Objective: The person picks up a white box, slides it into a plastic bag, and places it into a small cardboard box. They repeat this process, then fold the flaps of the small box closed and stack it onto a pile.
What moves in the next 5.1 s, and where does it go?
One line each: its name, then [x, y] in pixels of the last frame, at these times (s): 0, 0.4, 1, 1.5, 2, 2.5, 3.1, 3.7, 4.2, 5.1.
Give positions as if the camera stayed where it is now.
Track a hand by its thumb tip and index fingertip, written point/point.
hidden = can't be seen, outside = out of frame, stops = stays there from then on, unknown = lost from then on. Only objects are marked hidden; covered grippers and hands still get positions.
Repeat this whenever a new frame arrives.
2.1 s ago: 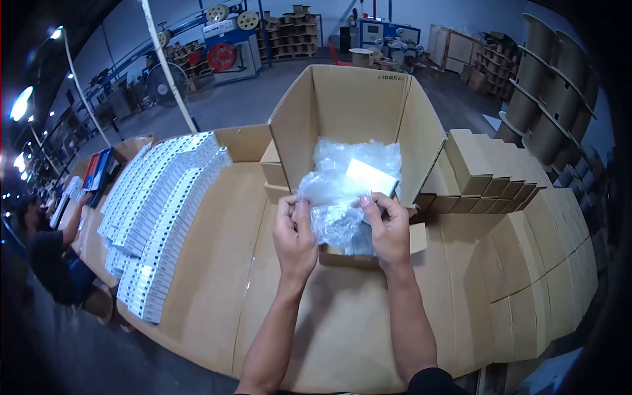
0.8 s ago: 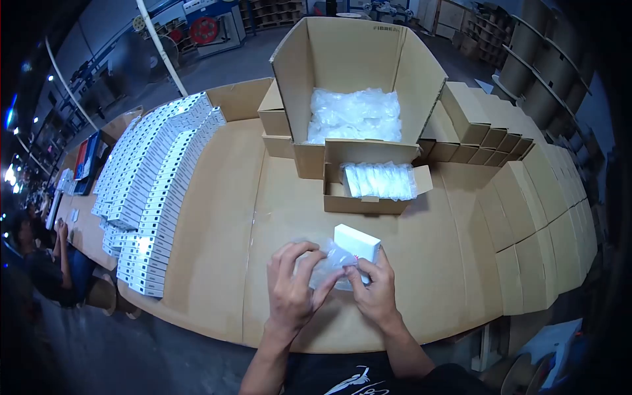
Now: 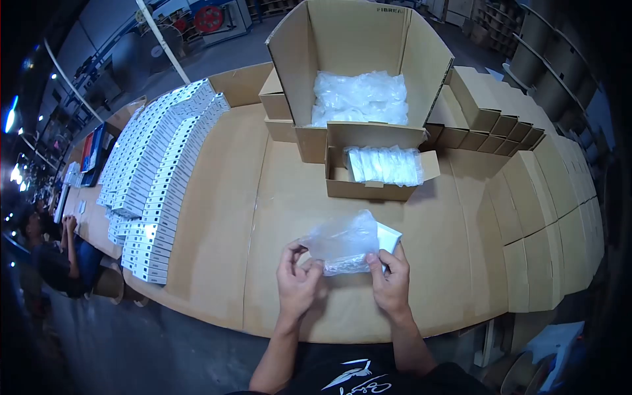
small white box with logo: [380, 245] [369, 249] [367, 217] [338, 246] [337, 250] [327, 252] [334, 265] [328, 264] [333, 270] [335, 270]
clear plastic bag: [343, 244] [332, 256] [340, 271] [336, 278] [336, 272] [327, 269] [336, 280] [326, 270] [332, 275] [333, 271]
left hand: [323, 263]/[308, 239] [343, 273]/[329, 243] [344, 282]/[326, 254] [342, 279]/[327, 256] [320, 263]/[325, 249] [325, 264]/[321, 248] [325, 262]/[325, 243] [307, 263]/[312, 240] [308, 262]/[309, 244] [305, 265]/[305, 263]
right hand: [368, 255]/[370, 258] [359, 264]/[363, 265] [384, 234]/[411, 201] [353, 244]/[361, 226] [351, 238]/[357, 228] [352, 268]/[350, 255] [352, 258]/[355, 254] [350, 269]/[351, 264] [348, 272]/[351, 248] [362, 266]/[363, 264]

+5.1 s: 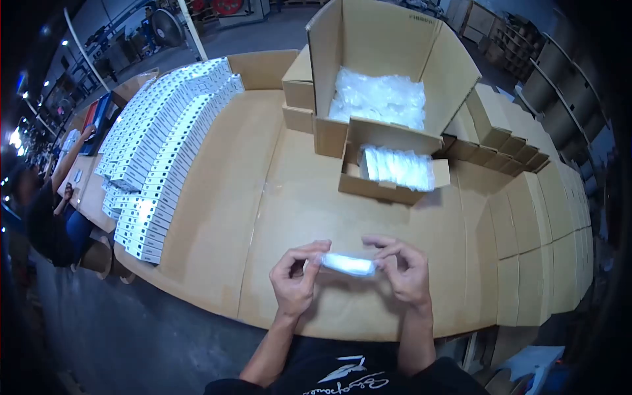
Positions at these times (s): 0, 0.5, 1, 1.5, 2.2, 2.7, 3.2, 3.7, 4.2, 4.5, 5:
small white box with logo: [348, 265] [345, 261] [344, 255] [341, 254] [344, 258] [352, 214] [366, 149] [361, 160] stops
clear plastic bag: [346, 265] [346, 258] [345, 254] [341, 251] [344, 259] [351, 215] [366, 147] [361, 159] stops
left hand: [317, 256]/[318, 255] [314, 247]/[310, 249] [328, 246]/[336, 244] [320, 238]/[329, 242] [335, 265]/[335, 251] [343, 221]/[340, 196] [341, 198]/[346, 168] [340, 202]/[343, 170] [278, 197]/[268, 153] [217, 144]/[206, 113] [199, 88]/[197, 71]
right hand: [375, 262]/[376, 261] [354, 264]/[360, 236] [357, 257]/[355, 248] [350, 266]/[349, 253] [359, 264]/[361, 245] [376, 226]/[375, 213] [370, 165]/[375, 162] [363, 168]/[367, 169] [356, 196]/[374, 161] [295, 143]/[296, 100] [218, 93]/[213, 76]

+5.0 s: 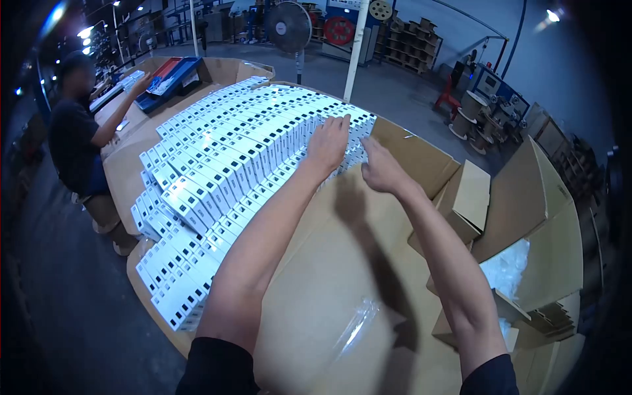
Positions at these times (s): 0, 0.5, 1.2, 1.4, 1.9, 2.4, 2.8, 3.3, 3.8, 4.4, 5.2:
small white box with logo: hidden [339, 140] [548, 282] [554, 261] [559, 255] [539, 320] [505, 384] outside outside [458, 387] [468, 389]
clear plastic bag: hidden hidden hidden hidden [543, 222] [527, 322] outside outside outside [434, 386] outside
left hand: [338, 141]/[346, 118] [330, 144]/[334, 129] [520, 301]/[515, 298] [512, 247]/[513, 239] [543, 219]/[539, 211] [525, 319]/[528, 302] outside/[466, 389] outside outside [421, 365]/[426, 360] outside/[431, 391]
right hand: [362, 166]/[363, 137] [352, 154]/[361, 127] [542, 304]/[538, 295] [546, 273]/[547, 260] [542, 256]/[556, 246] [528, 337]/[525, 328] outside/[492, 392] outside outside outside/[446, 393] outside/[458, 393]

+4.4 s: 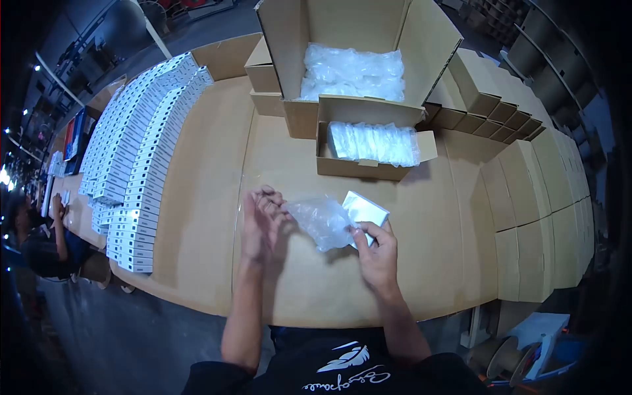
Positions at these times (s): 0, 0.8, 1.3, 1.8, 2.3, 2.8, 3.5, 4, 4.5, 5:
small white box with logo: [363, 216] [371, 213] [352, 226] [354, 227] [370, 206] [344, 216] [309, 231] [321, 249] [314, 248] [318, 252]
clear plastic bag: [322, 221] [331, 243] [324, 231] [323, 238] [327, 247] [333, 246] [318, 255] [322, 251] [319, 245] [320, 246]
left hand: [245, 193]/[270, 191] [316, 239]/[314, 227] [309, 229]/[300, 215] [329, 249]/[320, 230] [336, 256]/[330, 240] [334, 260]/[329, 233] [302, 243]/[307, 233] [287, 238]/[305, 222] [283, 247]/[301, 226] [282, 234]/[300, 224]
right hand: [351, 231]/[351, 227] [369, 226]/[363, 223] [339, 243]/[342, 242] [345, 242]/[344, 239] [344, 261]/[356, 227] [354, 236]/[340, 215] [342, 243]/[347, 204] [341, 237]/[338, 234] [346, 239]/[345, 238] [325, 255]/[332, 223]

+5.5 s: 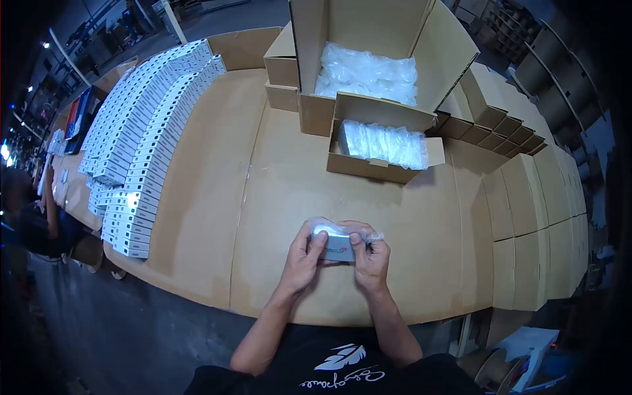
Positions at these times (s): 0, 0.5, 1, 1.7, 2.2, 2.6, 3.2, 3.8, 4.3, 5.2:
small white box with logo: [336, 244] [337, 241] [335, 242] [340, 244] [362, 131] [340, 131] [339, 137] stops
clear plastic bag: [340, 239] [342, 239] [338, 238] [340, 245] [363, 133] [340, 131] [339, 137] stops
small white box with logo: hidden hidden hidden hidden hidden hidden hidden hidden [183, 68] [387, 70]
left hand: [324, 231]/[330, 223] [314, 224]/[323, 234] [310, 223]/[314, 205] [334, 248]/[334, 236] [325, 175]/[330, 148] [320, 174]/[323, 147] [282, 163]/[288, 132] [183, 69]/[179, 55] [177, 72]/[178, 63] [331, 77]/[328, 72]
right hand: [351, 234]/[343, 229] [389, 226]/[375, 221] [344, 248]/[343, 230] [360, 253]/[356, 237] [370, 148]/[381, 135] [339, 140]/[345, 128] [313, 172]/[335, 141] [216, 112]/[209, 76] [198, 65]/[193, 43] [396, 82]/[377, 75]

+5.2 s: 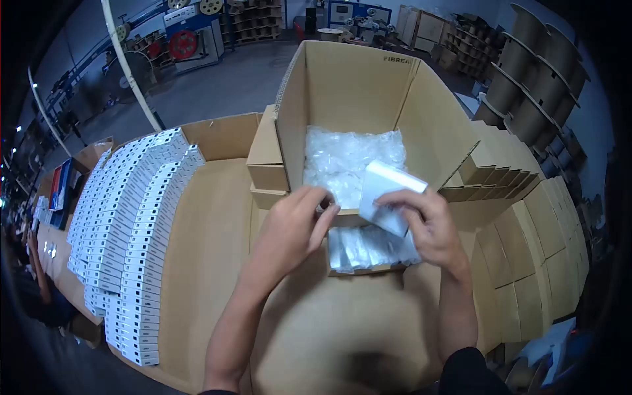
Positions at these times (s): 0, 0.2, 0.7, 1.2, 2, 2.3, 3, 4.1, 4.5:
small white box with logo: [391, 197] [420, 158] [427, 157] [407, 303] [391, 355] [394, 343] [397, 346] [385, 337] [415, 346]
clear plastic bag: hidden hidden [382, 144] [377, 330] [369, 380] [368, 361] [370, 370] [362, 363] [364, 366]
left hand: [331, 211]/[327, 205] [332, 143]/[337, 138] [371, 153]/[366, 150] [365, 350]/[349, 332] [366, 374]/[358, 370] [355, 354]/[349, 353] [371, 354]/[383, 340] [366, 364]/[353, 360] [367, 362]/[353, 356]
right hand: [401, 208]/[382, 205] [419, 169]/[410, 158] [404, 167]/[408, 151] [392, 327]/[398, 323] [377, 374]/[387, 371] [379, 364]/[383, 356] [389, 365]/[390, 359] [381, 355]/[380, 347] [424, 356]/[416, 360]

